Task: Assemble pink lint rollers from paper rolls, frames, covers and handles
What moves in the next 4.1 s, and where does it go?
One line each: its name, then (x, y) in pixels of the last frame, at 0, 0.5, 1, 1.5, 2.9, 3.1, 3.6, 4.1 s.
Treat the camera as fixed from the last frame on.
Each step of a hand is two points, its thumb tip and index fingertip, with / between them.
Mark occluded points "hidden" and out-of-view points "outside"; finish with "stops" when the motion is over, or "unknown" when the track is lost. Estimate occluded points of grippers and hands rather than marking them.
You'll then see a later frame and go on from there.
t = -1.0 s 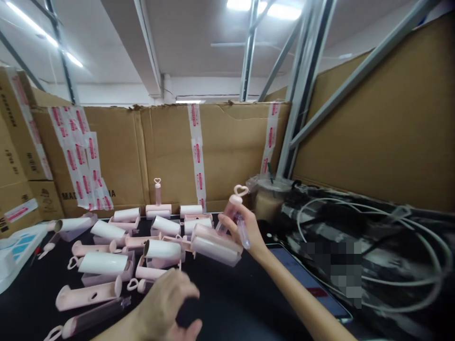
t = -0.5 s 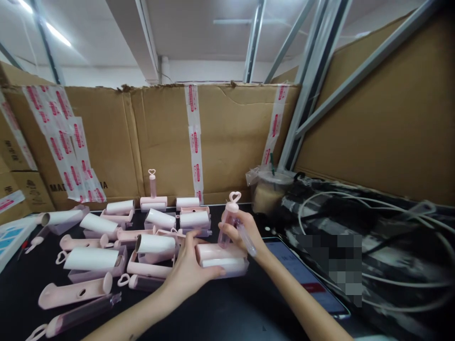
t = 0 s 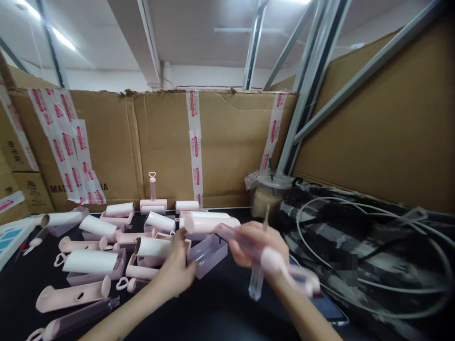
pink roller frame: (212, 224) (172, 263) (185, 288) (180, 297) (191, 294) (190, 284) (186, 279) (215, 283)
clear handle with heart loop: (259, 252) (216, 282) (211, 307) (203, 309) (241, 288) (233, 287) (212, 285) (255, 302)
white paper roll: (210, 217) (157, 255) (170, 282) (167, 289) (176, 292) (173, 284) (171, 278) (163, 257)
clear-handled screwdriver: (259, 265) (271, 266) (252, 283) (226, 309) (207, 330) (246, 324) (231, 282) (256, 269)
left hand: (198, 251)/(188, 226) (178, 237)/(176, 224) (192, 264)/(191, 245) (187, 259)/(187, 252) (188, 243)/(183, 251) (185, 241)/(184, 248) (181, 238)/(184, 242) (157, 227)/(161, 227)
right hand: (230, 236)/(234, 230) (243, 246)/(219, 241) (216, 259)/(214, 273) (195, 270)/(197, 279) (190, 269)/(190, 272) (206, 272)/(201, 271) (196, 244)/(192, 247) (224, 238)/(217, 242)

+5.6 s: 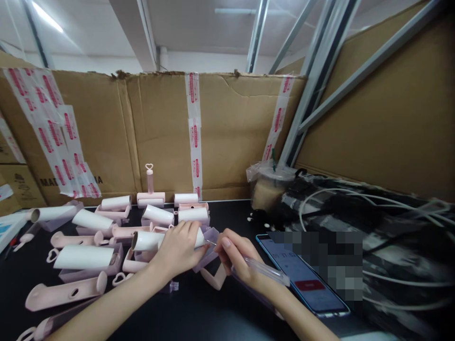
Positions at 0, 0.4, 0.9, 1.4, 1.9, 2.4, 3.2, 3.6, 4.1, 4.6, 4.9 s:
pink roller frame: (217, 275) (217, 275) (217, 275) (217, 275) (217, 275) (217, 275) (225, 268) (240, 240) (224, 245) (222, 260) (292, 224)
clear handle with heart loop: (252, 289) (252, 289) (252, 289) (252, 289) (252, 289) (252, 289) (252, 285) (265, 260) (205, 240) (174, 249) (142, 204)
white paper roll: (191, 238) (192, 238) (197, 224) (198, 226) (199, 224) (196, 226) (209, 246) (209, 250) stops
clear-handled screwdriver: (259, 267) (246, 263) (272, 249) (276, 245) (274, 247) (266, 243) (266, 292) (306, 303) (238, 245) (242, 271) (315, 220)
left hand: (207, 241)/(202, 230) (205, 245)/(203, 226) (191, 206)/(184, 195) (184, 213)/(186, 212) (183, 212)/(184, 213) (182, 214)/(184, 215) (217, 252)/(211, 233) (245, 288)/(241, 277) (201, 235)/(200, 234) (204, 250)/(202, 249) (158, 200)/(158, 208)
right hand: (220, 239)/(220, 255) (214, 236)/(216, 251) (236, 220)/(234, 236) (243, 218)/(238, 232) (243, 219)/(239, 235) (233, 220)/(232, 235) (244, 274)/(252, 271) (252, 264)/(251, 257) (209, 241)/(211, 228) (208, 256)/(209, 243) (266, 200)/(261, 212)

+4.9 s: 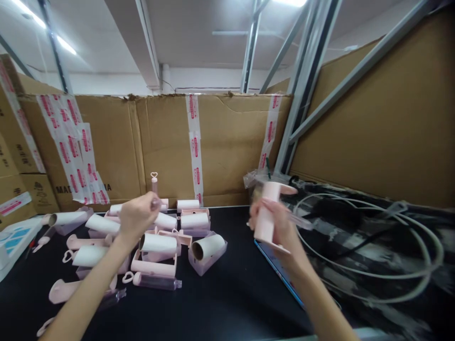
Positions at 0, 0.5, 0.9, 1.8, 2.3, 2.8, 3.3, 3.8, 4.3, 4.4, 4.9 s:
pink roller frame: (267, 218) (216, 277) (223, 278) (237, 235) (226, 220) (230, 215) (224, 212) stops
clear handle with heart loop: (153, 206) (200, 315) (221, 304) (243, 249) (222, 231) (230, 221) (227, 218) stops
white paper roll: (208, 248) (208, 248) (208, 248) (229, 219) (225, 208) (222, 202) stops
translucent purple cover: (208, 261) (208, 261) (212, 259) (227, 228) (226, 215) (222, 208) stops
clear-handled screwdriver: (293, 218) (238, 285) (243, 255) (244, 229) (241, 218) (276, 246) (273, 249) (255, 234) (254, 236) (253, 237) (280, 234)
pink roller frame: (161, 203) (161, 203) (161, 203) (161, 203) (161, 203) (161, 203) (161, 203) (182, 189) (232, 251) (231, 251) (228, 217)
clear handle with heart loop: (154, 185) (154, 185) (154, 185) (154, 185) (154, 185) (154, 185) (154, 183) (179, 175) (234, 225) (234, 224) (266, 209)
white paper roll: (156, 208) (156, 208) (156, 208) (156, 208) (156, 208) (156, 208) (167, 203) (182, 197) (234, 264) (233, 263) (225, 222)
translucent purple cover: (156, 210) (156, 210) (156, 210) (156, 210) (156, 210) (156, 210) (167, 206) (182, 199) (235, 271) (234, 271) (220, 245)
left hand: (164, 204)/(164, 211) (236, 330)/(238, 327) (225, 299)/(220, 263) (237, 252)/(235, 233) (233, 232)/(234, 227) (235, 224)/(230, 216) (172, 186)/(165, 180) (181, 182)/(177, 179) (233, 263)/(215, 233) (232, 270)/(214, 235) (212, 239)/(202, 221)
right hand: (255, 202)/(252, 213) (224, 287)/(221, 270) (233, 269)/(220, 235) (238, 231)/(233, 215) (237, 217)/(234, 208) (255, 228)/(254, 222) (255, 223)/(244, 225) (231, 219)/(229, 208) (233, 215)/(228, 214) (234, 214)/(230, 213) (260, 212)/(261, 201)

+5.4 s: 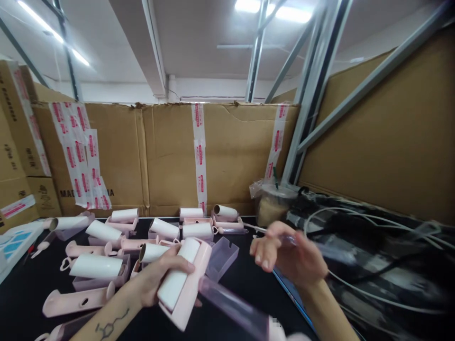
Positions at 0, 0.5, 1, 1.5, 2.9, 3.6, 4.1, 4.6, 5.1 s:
clear-handled screwdriver: (316, 246) (264, 272) (242, 326) (233, 328) (228, 286) (212, 336) (268, 251) (261, 262) (257, 264)
pink roller frame: (192, 287) (203, 310) (197, 316) (197, 314) (214, 322) (215, 315) stops
clear handle with heart loop: (242, 313) (230, 333) (224, 331) hidden (245, 326) (265, 332) stops
white paper roll: (178, 275) (188, 301) (183, 305) (187, 301) (181, 282) (166, 255) (200, 257) (195, 260) (194, 261)
round pink end cap: hidden hidden hidden hidden (161, 327) (183, 308) (229, 256) (229, 256) hidden
left hand: (195, 267)/(196, 253) (201, 295)/(206, 265) (203, 267)/(202, 273) (204, 261)/(199, 268) (193, 251)/(187, 247) (163, 228)/(164, 221) (211, 230)/(209, 233) (209, 237)/(209, 241) (209, 239)/(209, 245)
right hand: (290, 236)/(258, 229) (231, 256)/(229, 279) (209, 283)/(214, 294) (208, 284)/(209, 293) (211, 267)/(212, 268) (192, 300)/(198, 306) (241, 228)/(234, 237) (235, 245)/(233, 255) (231, 252)/(230, 260)

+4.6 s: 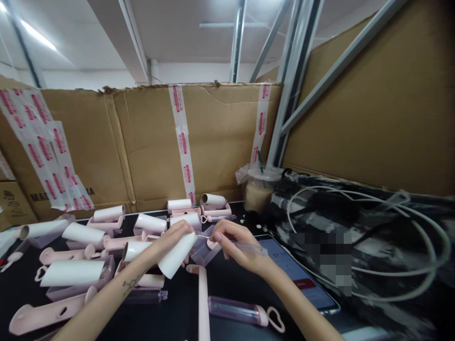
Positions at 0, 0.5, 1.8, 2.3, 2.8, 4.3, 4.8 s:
clear-handled screwdriver: (243, 247) (239, 250) (265, 234) (287, 232) (245, 319) (191, 238) (190, 230)
pink roller frame: (203, 303) (203, 303) (203, 303) (203, 303) (202, 309) (172, 209) (172, 212)
clear handle with heart loop: (242, 312) (242, 312) (242, 312) (242, 312) (225, 311) (184, 227) (181, 228)
white paper roll: (177, 253) (175, 255) (206, 238) (220, 234) (221, 216) stops
translucent purple cover: (205, 249) (205, 249) (205, 249) (224, 244) (222, 227) stops
left hand: (193, 227)/(194, 231) (192, 230)/(194, 235) (221, 224)/(212, 213) (219, 251)/(215, 221) (183, 234)/(186, 221) (174, 217)/(166, 208) (172, 217)/(165, 217)
right hand: (217, 233)/(217, 243) (213, 241)/(213, 248) (239, 216)/(241, 226) (258, 208)/(253, 215) (223, 324)/(230, 303) (173, 236)/(170, 235) (176, 237)/(174, 243)

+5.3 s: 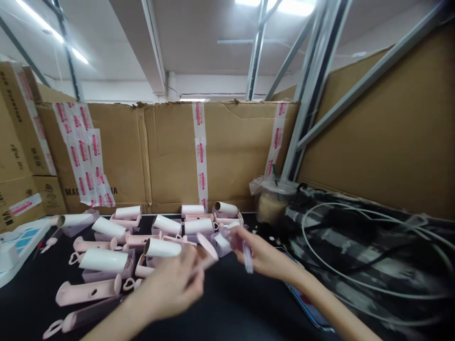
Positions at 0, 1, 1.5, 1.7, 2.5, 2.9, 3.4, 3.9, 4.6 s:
clear-handled screwdriver: (247, 256) (267, 227) hidden hidden hidden hidden hidden hidden hidden
pink roller frame: (201, 258) (239, 251) (239, 244) (241, 247) stops
pink roller frame: (89, 291) (89, 291) (89, 291) (89, 291) (107, 268) (107, 265) (92, 268) stops
clear handle with heart loop: (84, 315) (84, 315) (84, 315) (84, 315) (105, 283) (106, 284) (96, 290) stops
white paper roll: (104, 260) (104, 260) (104, 260) (104, 260) (110, 242) stops
translucent purple cover: (108, 274) (108, 274) (108, 274) (108, 274) (114, 255) (116, 253) (109, 252) stops
white paper roll: (163, 248) (163, 248) (163, 248) (163, 248) (153, 231) (153, 230) (153, 230) (153, 230) (161, 236)
pink roller frame: (146, 272) (146, 272) (146, 272) (146, 272) (151, 252) (154, 251) (154, 251) (152, 251) (177, 278)
clear handle with heart loop: (139, 284) (139, 284) (139, 284) (139, 284) (146, 263) (151, 263) (151, 263) (151, 262) (174, 298)
white paper roll: (167, 225) (167, 225) (167, 225) (167, 225) (173, 213) stops
white paper roll: (109, 228) (109, 228) (109, 228) (109, 228) (100, 220) stops
left hand: (199, 270)/(199, 258) (243, 262)/(257, 256) (257, 262)/(261, 248) (221, 314)/(229, 272) (107, 278)/(110, 244) (109, 289)/(109, 248) unknown
right hand: (238, 248)/(231, 241) (261, 221)/(258, 219) (252, 214)/(245, 203) (220, 232)/(215, 210) (153, 270)/(155, 232) (210, 244)/(201, 237) unknown

